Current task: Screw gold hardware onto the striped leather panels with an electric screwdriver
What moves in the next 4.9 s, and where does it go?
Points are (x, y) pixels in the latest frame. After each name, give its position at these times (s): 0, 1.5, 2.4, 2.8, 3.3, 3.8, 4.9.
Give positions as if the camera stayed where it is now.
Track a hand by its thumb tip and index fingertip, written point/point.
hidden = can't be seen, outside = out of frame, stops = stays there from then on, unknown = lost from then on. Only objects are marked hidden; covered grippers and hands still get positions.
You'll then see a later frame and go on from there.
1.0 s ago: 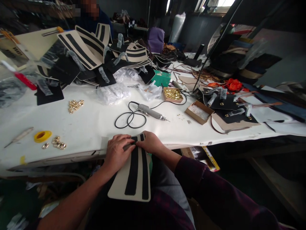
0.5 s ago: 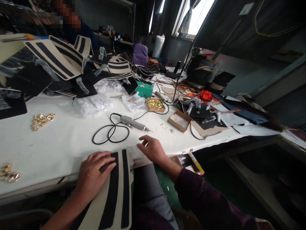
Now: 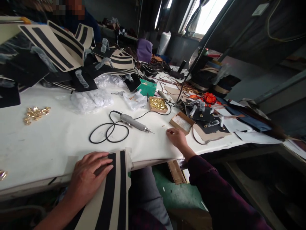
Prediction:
beige and black striped leather panel: (108, 195) (109, 202) (109, 203) (109, 203) (109, 202) stops
right hand: (168, 133)/(167, 133) (112, 162)/(111, 164) (113, 160)/(113, 163) (112, 161)/(114, 159) (112, 161)/(114, 161) (112, 161)/(114, 160) (132, 130)/(135, 123)

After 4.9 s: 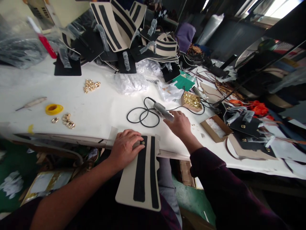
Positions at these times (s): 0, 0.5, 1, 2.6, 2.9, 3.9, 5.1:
grey electric screwdriver: (165, 113) (175, 112) (172, 109) (167, 125) (166, 125) (164, 125) (169, 114)
right hand: (166, 120)/(169, 114) (175, 115)/(172, 115) (153, 124)/(158, 113) (146, 126)/(149, 132) (143, 127)/(148, 133) (143, 127)/(147, 133) (148, 120)/(152, 121)

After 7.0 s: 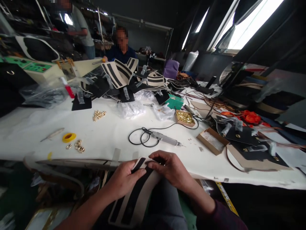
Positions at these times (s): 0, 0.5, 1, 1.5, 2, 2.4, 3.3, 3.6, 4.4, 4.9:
beige and black striped leather panel: (135, 192) (122, 178) (76, 205) (69, 198) (82, 188) (112, 192) (140, 210) (142, 212) (142, 211) (139, 200)
gold buckle fitting: hidden hidden hidden (84, 146) (92, 151) (120, 176) (144, 195) (146, 198) (146, 199) (143, 190)
small gold screw: (130, 210) (118, 198) (76, 223) hidden hidden hidden hidden hidden hidden hidden
left hand: (145, 170)/(147, 170) (125, 158)/(127, 163) (71, 181)/(79, 182) (68, 183)/(73, 179) (75, 188)/(81, 182) (106, 192)/(114, 185) (131, 200)/(140, 198) (134, 201)/(141, 198) (134, 199)/(143, 198) (136, 196)/(140, 191)
right hand: (148, 165)/(149, 163) (124, 149)/(127, 152) (79, 156)/(80, 151) (82, 147)/(86, 147) (90, 151)/(94, 153) (120, 175)/(120, 176) (145, 197)/(143, 200) (149, 195)/(146, 203) (150, 194)/(148, 204) (154, 197)/(144, 195)

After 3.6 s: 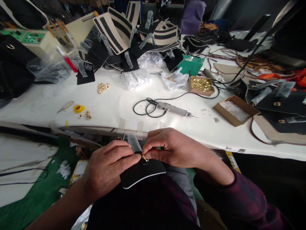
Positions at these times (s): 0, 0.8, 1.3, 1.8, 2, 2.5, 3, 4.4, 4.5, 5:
beige and black striped leather panel: (140, 167) (140, 167) (138, 159) (143, 153) (144, 152) (143, 150) (142, 151) (146, 152) stops
gold buckle fitting: (144, 157) (145, 158) (141, 151) hidden hidden hidden hidden hidden hidden hidden
left hand: (132, 159)/(139, 157) (133, 157)/(142, 157) (135, 155)/(139, 151) (146, 142)/(148, 140) (150, 132)/(150, 130) (146, 128)/(144, 114) (147, 129)/(148, 126) stops
right hand: (147, 155)/(144, 161) (149, 155)/(146, 162) (152, 158)/(143, 155) (153, 144)/(150, 141) (153, 133)/(154, 133) (151, 128)/(152, 129) (150, 129)/(153, 128) (188, 116)/(187, 117) (203, 116)/(202, 116) (205, 119)/(203, 119)

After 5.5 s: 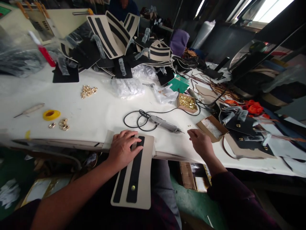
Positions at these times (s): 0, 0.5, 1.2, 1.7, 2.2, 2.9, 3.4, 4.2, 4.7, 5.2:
grey electric screwdriver: (165, 125) (165, 125) (165, 125) (165, 125) (165, 125) (165, 125) (161, 121) (159, 118) (155, 120) (153, 121)
right hand: (188, 132)/(186, 134) (143, 142)/(141, 143) (142, 141)/(142, 145) (141, 142)/(141, 143) (140, 142)/(144, 141) (142, 137)/(145, 140) (164, 126)/(164, 120) (139, 122)/(143, 128) (137, 125)/(140, 129) (134, 128)/(139, 133)

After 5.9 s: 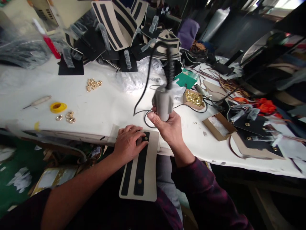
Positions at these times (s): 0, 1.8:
beige and black striped leather panel: (140, 166) (147, 142)
grey electric screwdriver: (163, 104) (179, 125)
left hand: (146, 142)/(145, 137) (146, 162)/(144, 155)
right hand: (147, 114)/(152, 113) (164, 174)/(162, 166)

